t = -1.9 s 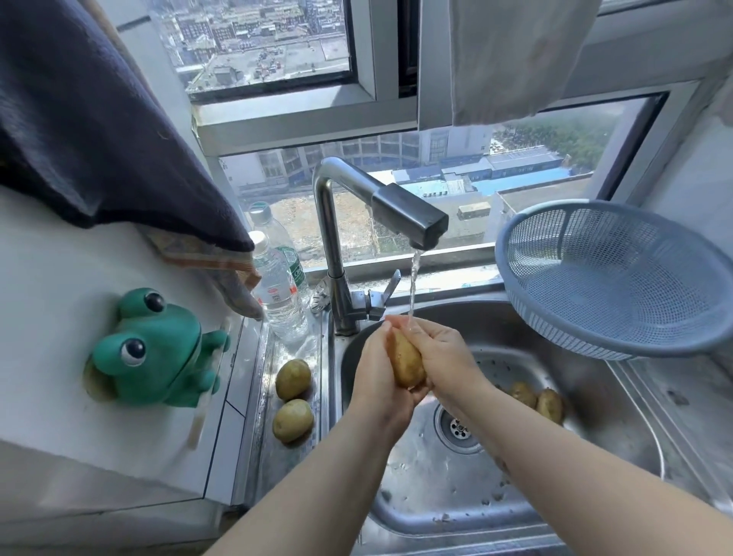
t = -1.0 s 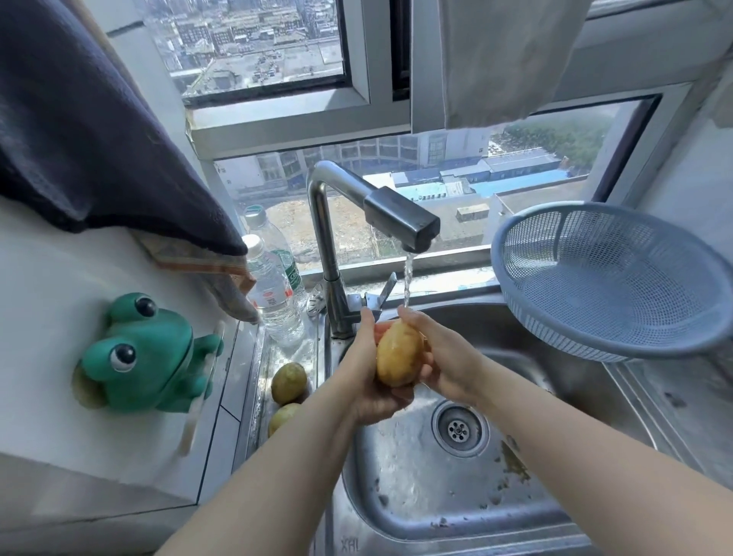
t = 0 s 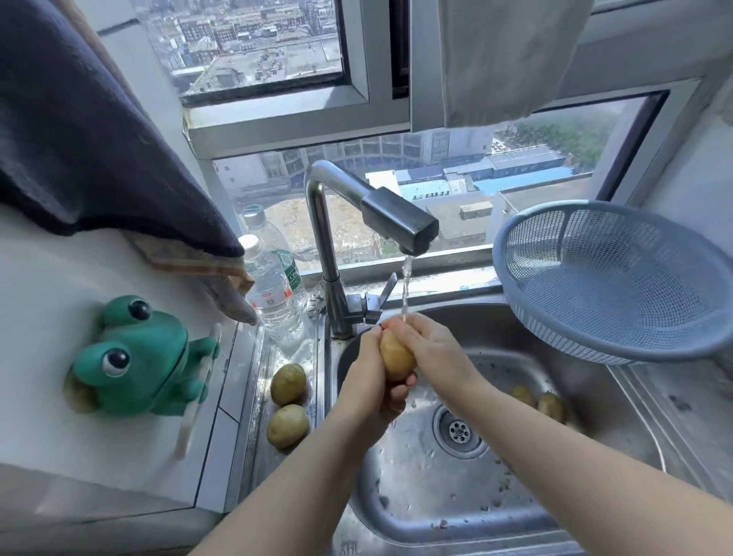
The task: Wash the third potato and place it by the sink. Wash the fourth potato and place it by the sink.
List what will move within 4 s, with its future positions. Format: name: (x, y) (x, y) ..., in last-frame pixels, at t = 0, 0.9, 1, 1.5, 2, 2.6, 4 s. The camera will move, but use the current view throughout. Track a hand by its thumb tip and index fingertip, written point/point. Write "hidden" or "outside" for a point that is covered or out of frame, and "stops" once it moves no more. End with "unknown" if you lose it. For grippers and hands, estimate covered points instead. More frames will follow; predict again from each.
large yellow-brown potato: (396, 353) (407, 344) (405, 339) (405, 343) (408, 339) (415, 451) (287, 494)
left hand: (383, 325)/(410, 354) (404, 313)/(413, 323) (392, 318)/(412, 326) (364, 320)/(392, 306) (366, 328)/(397, 328) (381, 424)/(385, 406) (461, 427)/(467, 425)
right hand: (388, 318)/(380, 328) (403, 321)/(394, 301) (385, 341)/(384, 307) (407, 321)/(395, 322) (400, 298)/(370, 324) (409, 470)/(411, 432) (534, 417)/(516, 391)

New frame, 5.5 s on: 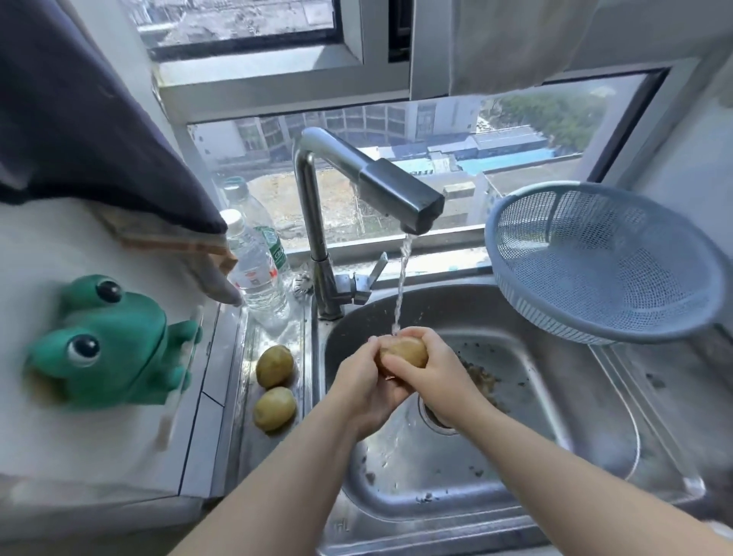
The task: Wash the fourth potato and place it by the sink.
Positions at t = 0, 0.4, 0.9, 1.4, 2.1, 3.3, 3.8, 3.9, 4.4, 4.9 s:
oval yellow potato: (403, 353) (394, 357) (408, 368) (385, 361) (396, 383) (390, 395) (388, 382) (391, 380) (381, 377) (390, 362)
left hand: (383, 339)/(412, 343) (410, 355)/(414, 342) (382, 361)/(405, 360) (396, 372)/(382, 360) (385, 359)/(392, 367) (397, 381)/(386, 364) (409, 389)/(408, 375) (411, 391)/(402, 372) (391, 393)/(375, 344) (401, 383)/(409, 377)
right hand: (382, 357)/(394, 336) (401, 332)/(391, 338) (388, 372)/(397, 345) (396, 357)/(382, 369) (384, 351)/(371, 368) (385, 375)/(373, 377) (398, 369)/(373, 380) (396, 365)/(375, 377) (373, 358)/(357, 364) (373, 377)/(374, 349)

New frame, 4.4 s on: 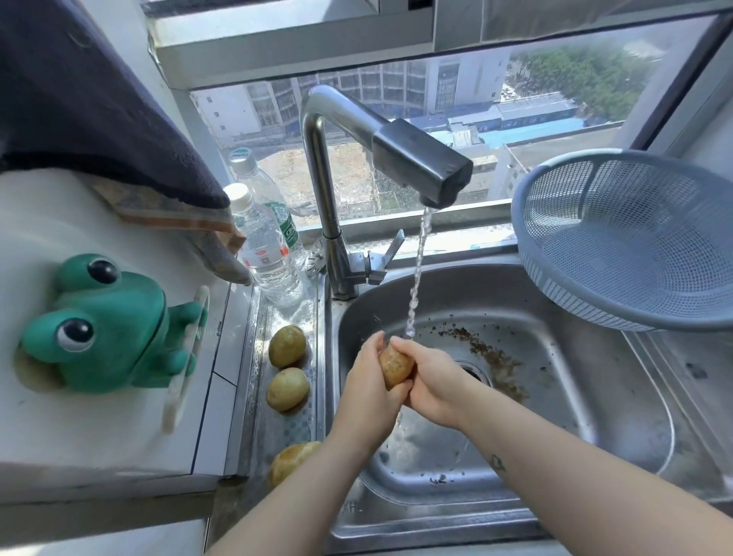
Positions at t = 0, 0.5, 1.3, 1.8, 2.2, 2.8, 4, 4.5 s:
oval yellow potato: (395, 365) (406, 349) (408, 346) (404, 347) (413, 353) hidden (410, 350) (412, 352)
left hand: (406, 378)/(390, 327) (417, 368)/(425, 362) (423, 366)/(429, 342) (425, 350)/(423, 325) (404, 329)/(426, 335) (412, 319)/(400, 316) (431, 363)/(418, 328) (430, 365)/(414, 326)
right hand: (387, 341)/(370, 347) (387, 361)/(388, 332) (396, 342)/(391, 323) (418, 319)/(388, 328) (407, 325)/(400, 319) (417, 318)/(391, 321) (407, 320)/(388, 325) (411, 324)/(395, 334)

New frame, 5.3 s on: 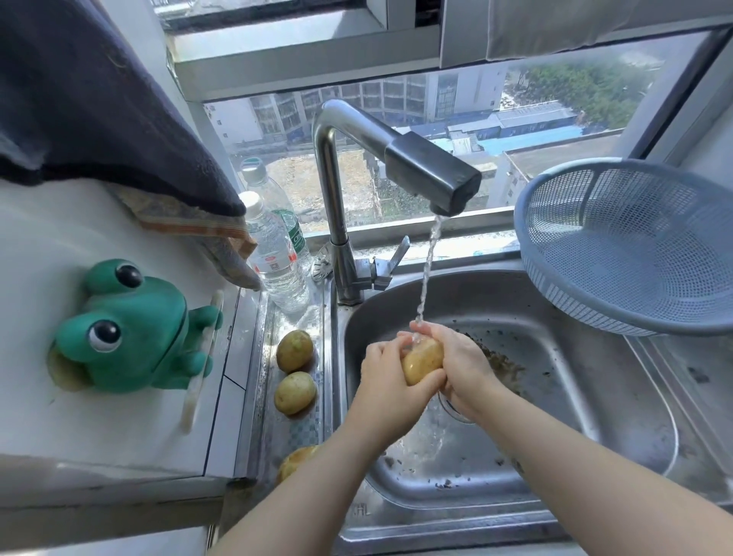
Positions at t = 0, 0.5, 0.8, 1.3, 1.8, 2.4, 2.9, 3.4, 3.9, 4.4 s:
oval yellow potato: (421, 360) (413, 357) (415, 350) (418, 354) (407, 346) (397, 346) (413, 338) (423, 343) (417, 346) (421, 334)
left hand: (446, 369)/(423, 333) (444, 380)/(423, 350) (429, 363)/(409, 316) (433, 370)/(410, 319) (434, 361)/(403, 319) (422, 345)/(389, 334) (403, 311)/(431, 353) (403, 322)/(407, 344) (430, 358)/(417, 325) (435, 339)/(414, 301)
right hand: (424, 328)/(406, 325) (397, 348)/(393, 338) (417, 318)/(393, 324) (421, 318)/(395, 328) (416, 341)/(397, 323) (408, 309)/(381, 321) (398, 314)/(397, 308) (426, 309)/(403, 324) (419, 309)/(401, 313) (430, 295)/(411, 328)

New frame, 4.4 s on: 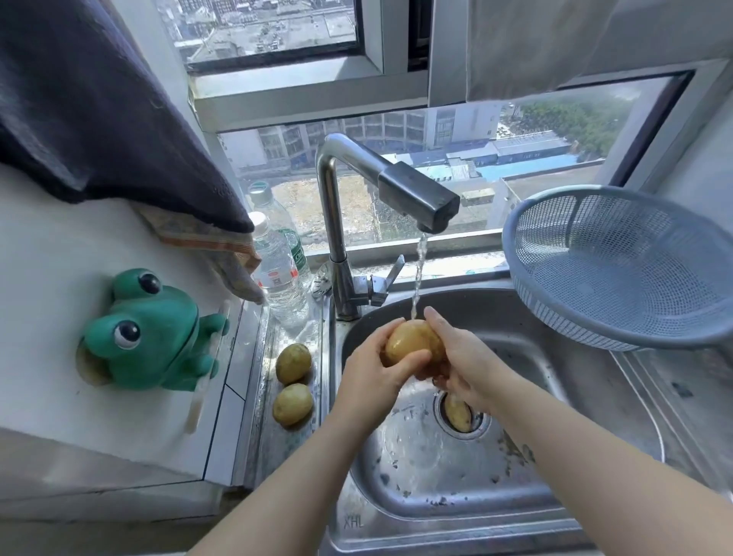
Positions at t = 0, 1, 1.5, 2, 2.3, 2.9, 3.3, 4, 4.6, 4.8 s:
oval yellow potato: (413, 345) (405, 350) (401, 353) (410, 360) (405, 345) (408, 348) (405, 335) (403, 345) (398, 350) (403, 353)
left hand: (427, 349)/(407, 315) (394, 332)/(429, 334) (385, 313)/(414, 335) (420, 337)/(436, 343) (405, 312)/(419, 334) (392, 317)/(418, 349) (415, 321)/(419, 334) (400, 314)/(416, 360) (380, 311)/(402, 366) (385, 311)/(414, 369)
right hand: (421, 308)/(404, 340) (395, 332)/(382, 343) (396, 329)/(381, 320) (385, 311)/(378, 329) (409, 303)/(387, 325) (399, 306)/(390, 312) (418, 301)/(404, 297) (386, 311)/(394, 321) (400, 325)/(376, 316) (394, 323)/(383, 321)

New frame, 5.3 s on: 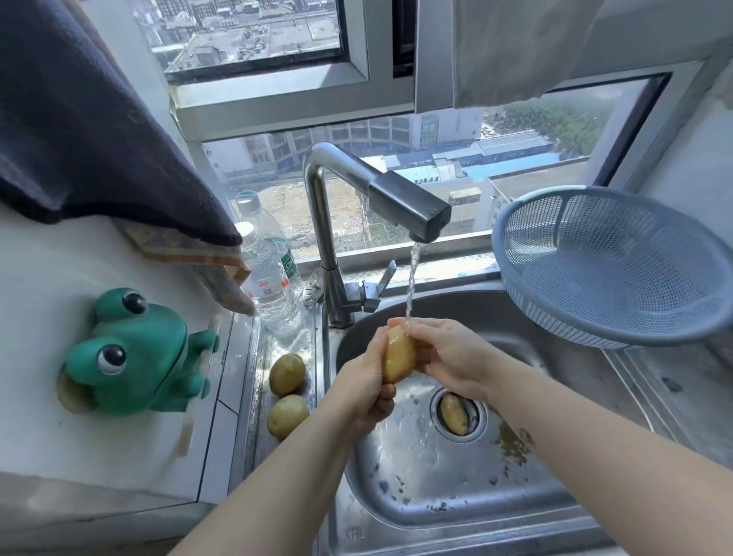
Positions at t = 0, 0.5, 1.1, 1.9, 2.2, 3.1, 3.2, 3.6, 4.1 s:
oval yellow potato: (399, 354) (407, 361) (388, 361) (401, 336) (405, 348) (398, 334) (388, 331) (406, 330) (419, 340)
left hand: (387, 325)/(397, 362) (396, 331)/(414, 354) (373, 327)/(398, 364) (381, 322)/(391, 361) (406, 355)/(395, 377) (420, 327)/(398, 312) (420, 321)/(400, 314) (379, 320)/(390, 304) (405, 314)/(420, 312)
right hand: (399, 325)/(382, 324) (392, 329)/(385, 329) (392, 349)/(371, 327) (411, 292)/(393, 307) (386, 322)/(392, 321) (423, 305)/(406, 335) (421, 302)/(398, 334) (395, 341)/(398, 312) (428, 359)/(404, 316)

